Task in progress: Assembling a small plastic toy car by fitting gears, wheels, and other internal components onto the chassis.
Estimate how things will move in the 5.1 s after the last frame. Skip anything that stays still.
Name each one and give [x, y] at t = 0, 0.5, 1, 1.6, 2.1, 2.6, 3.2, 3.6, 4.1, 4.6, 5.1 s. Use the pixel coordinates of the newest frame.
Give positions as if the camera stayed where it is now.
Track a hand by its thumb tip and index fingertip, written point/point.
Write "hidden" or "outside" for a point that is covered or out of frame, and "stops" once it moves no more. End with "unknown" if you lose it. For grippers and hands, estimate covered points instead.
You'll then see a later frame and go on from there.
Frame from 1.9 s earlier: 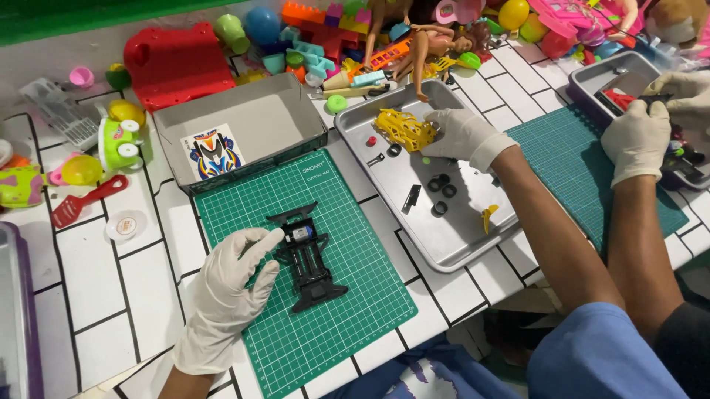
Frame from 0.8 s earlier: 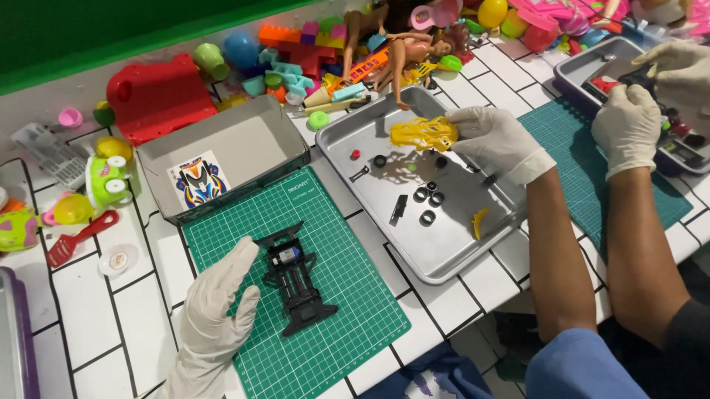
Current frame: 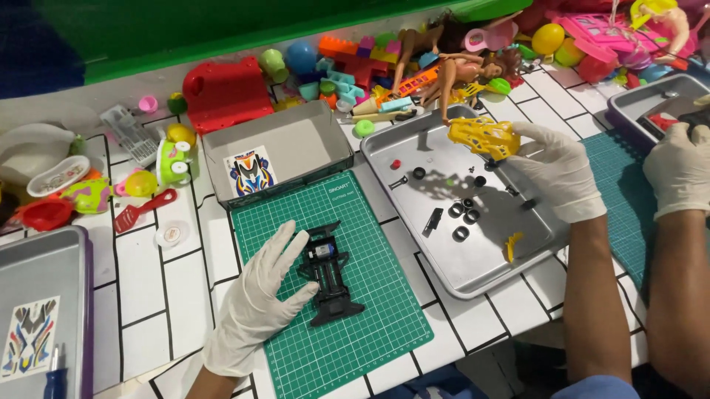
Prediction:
yellow toy car body shell: [484, 137] [476, 142] [470, 152] [445, 172] [445, 172] [445, 172] [453, 163] [463, 132] [390, 200] [391, 290] [379, 301]
small yellow spoiler: [511, 245] [511, 245] [511, 245] [511, 245] [507, 243] [501, 158] [521, 145] [530, 134] [488, 162] [418, 294] [379, 334]
left hand: [316, 286]/[304, 235] [323, 286]/[301, 225] [322, 287]/[294, 226] [319, 286]/[295, 227] [316, 286]/[294, 226] [385, 253]/[367, 216] [458, 180]/[434, 157] [462, 151]/[456, 135] [406, 207]/[394, 196] [401, 307]/[399, 285] [362, 312]/[377, 298]
right hand: [505, 157]/[512, 126] [502, 166]/[504, 132] [496, 166]/[495, 138] [486, 170]/[455, 151] [512, 245]/[504, 238] [489, 167]/[484, 156] [501, 147]/[511, 134] [522, 143]/[530, 113] [481, 176]/[486, 144] [422, 288]/[435, 283] [398, 318]/[405, 305]

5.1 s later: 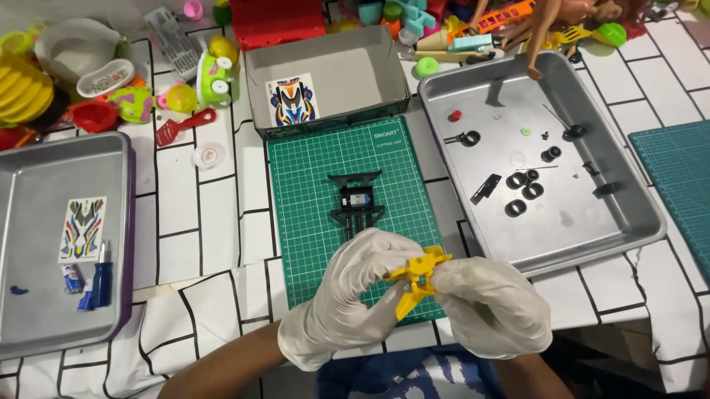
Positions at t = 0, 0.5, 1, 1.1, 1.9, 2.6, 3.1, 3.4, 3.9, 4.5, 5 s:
yellow toy car body shell: [419, 267] [416, 284] [423, 320] [420, 338] [412, 306] [378, 312] [335, 326] [384, 325] [582, 176] [508, 127] [505, 131]
small yellow spoiler: [412, 300] [407, 321] [433, 349] [432, 365] [430, 362] [391, 388] [351, 356] [397, 351] [627, 155] [545, 115] [543, 121]
black plastic wheel hub: [574, 133] [574, 133] [574, 133] [574, 133] [574, 133] [574, 133] [574, 133] [574, 133] [574, 133] [574, 133] [568, 150]
left hand: [401, 276]/[421, 265] [432, 312]/[426, 287] [420, 350]/[421, 315] [428, 391]/[426, 338] [408, 378]/[419, 333] unknown
right hand: [435, 288]/[447, 276] [426, 317]/[434, 301] [424, 358]/[426, 293] [431, 369]/[431, 312] [419, 353]/[428, 317] [426, 372]/[408, 348] [422, 388]/[405, 293] [414, 351]/[415, 315] [642, 170]/[652, 135] [558, 119]/[547, 114] [583, 137]/[565, 128]

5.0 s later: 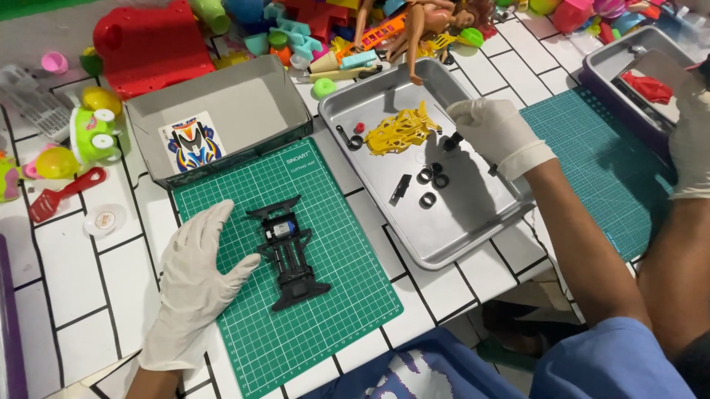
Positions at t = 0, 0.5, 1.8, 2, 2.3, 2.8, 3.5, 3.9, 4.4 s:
black rubber tire: [440, 182] [440, 182] [446, 183] [445, 183] [446, 170] [326, 264] [318, 271] [331, 288] [317, 275]
black plastic wheel hub: [456, 137] [467, 135] [442, 171] [442, 171] [443, 166] [326, 263] [320, 271] [333, 288] [319, 276]
left hand: [258, 258]/[228, 203] [259, 255]/[228, 202] [257, 257]/[230, 202] [256, 256]/[228, 204] [245, 260]/[209, 210] [341, 279]/[325, 248] [319, 278]/[294, 245] [319, 283]/[306, 265] [317, 280]/[304, 258]
right hand: [464, 125]/[449, 119] [466, 145]/[458, 125] [467, 187]/[448, 188] [460, 186]/[449, 190] [452, 179]/[447, 165] [313, 260]/[313, 250] [319, 269]/[313, 246] [346, 286]/[336, 265] [305, 286]/[308, 255]

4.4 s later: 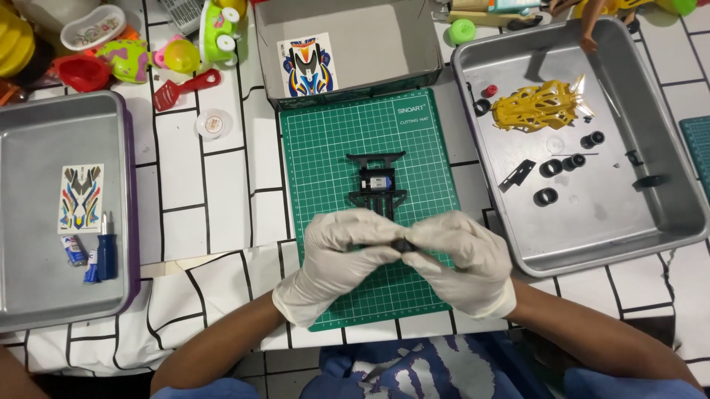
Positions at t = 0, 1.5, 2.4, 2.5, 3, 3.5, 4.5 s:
black rubber tire: [402, 245] [584, 204] stops
black rubber tire: [550, 167] [550, 167] [545, 166] [544, 162] [537, 169] [534, 167] [440, 260]
black plastic wheel hub: [402, 245] [584, 203] stops
black plastic wheel hub: [574, 162] [570, 160] [553, 163] hidden hidden hidden [439, 260]
left hand: [410, 255]/[403, 228] [331, 193]/[325, 138] [329, 193]/[323, 144] [327, 195]/[321, 145] [330, 192]/[324, 143] [326, 189]/[320, 142] [449, 289]/[466, 269]
right hand: [397, 257]/[413, 228] [572, 168]/[566, 147] [558, 170]/[552, 150] [559, 166]/[548, 147] [549, 175]/[537, 155] [545, 174]/[529, 159] [460, 279]/[476, 266]

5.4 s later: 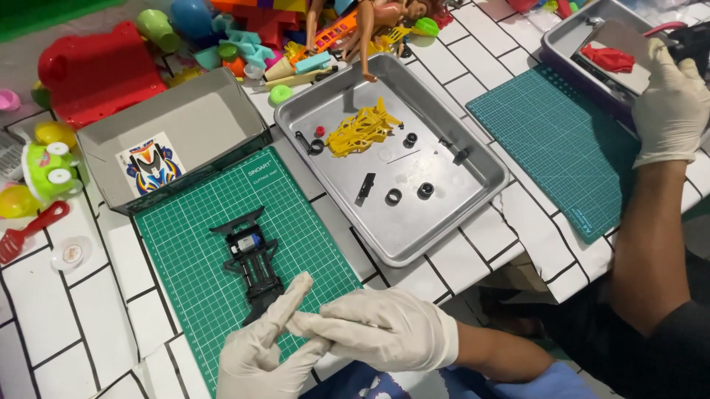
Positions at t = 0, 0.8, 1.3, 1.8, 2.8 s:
black plastic wheel hub: [460, 157] [467, 157] [440, 170] hidden hidden
left hand: [330, 344]/[308, 283] [193, 364]/[167, 289] [196, 359]/[191, 297] [203, 367]/[200, 307] [226, 377]/[229, 305]
right hand: [324, 339]/[305, 315] [475, 152]/[463, 142] [447, 174]/[442, 171] [406, 199]/[390, 187] [403, 199]/[402, 204]

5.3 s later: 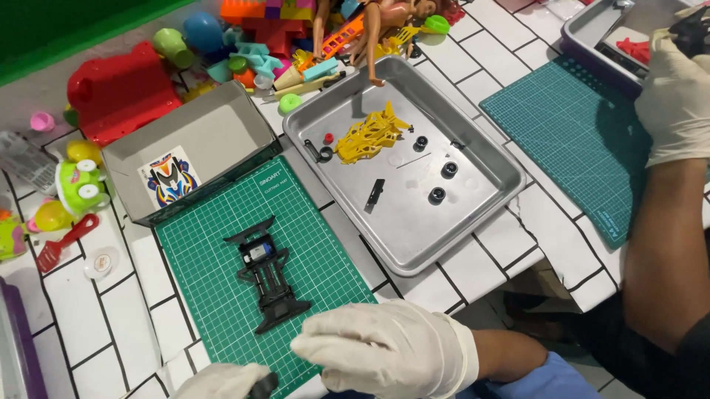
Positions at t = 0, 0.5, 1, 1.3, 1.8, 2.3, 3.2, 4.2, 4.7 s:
black rubber tire: [264, 386] [349, 289] [425, 204] stops
black rubber tire: [324, 154] [324, 154] [324, 154] [324, 154] [324, 154] [327, 151] [324, 148] [264, 323] [274, 350]
black plastic wheel hub: [264, 386] [350, 289] [425, 204] stops
black plastic wheel hub: [420, 143] [420, 143] [420, 143] [423, 143] [359, 141] [334, 144] [331, 146] [294, 300] [294, 337]
left hand: [294, 384]/[276, 394] [355, 349]/[345, 359] [205, 341]/[191, 268] [204, 309]/[186, 269] [219, 301]/[200, 271] [223, 300]/[207, 271] [216, 294]/[201, 267] [298, 284]/[285, 273] [296, 339]/[285, 327]
right hand: [327, 390]/[295, 358] [367, 366]/[345, 330] [431, 212]/[415, 198] [433, 151]/[422, 134] [369, 142]/[353, 135] [338, 149]/[333, 148] [339, 151]/[335, 147] [301, 298]/[281, 287] [306, 334]/[295, 311]

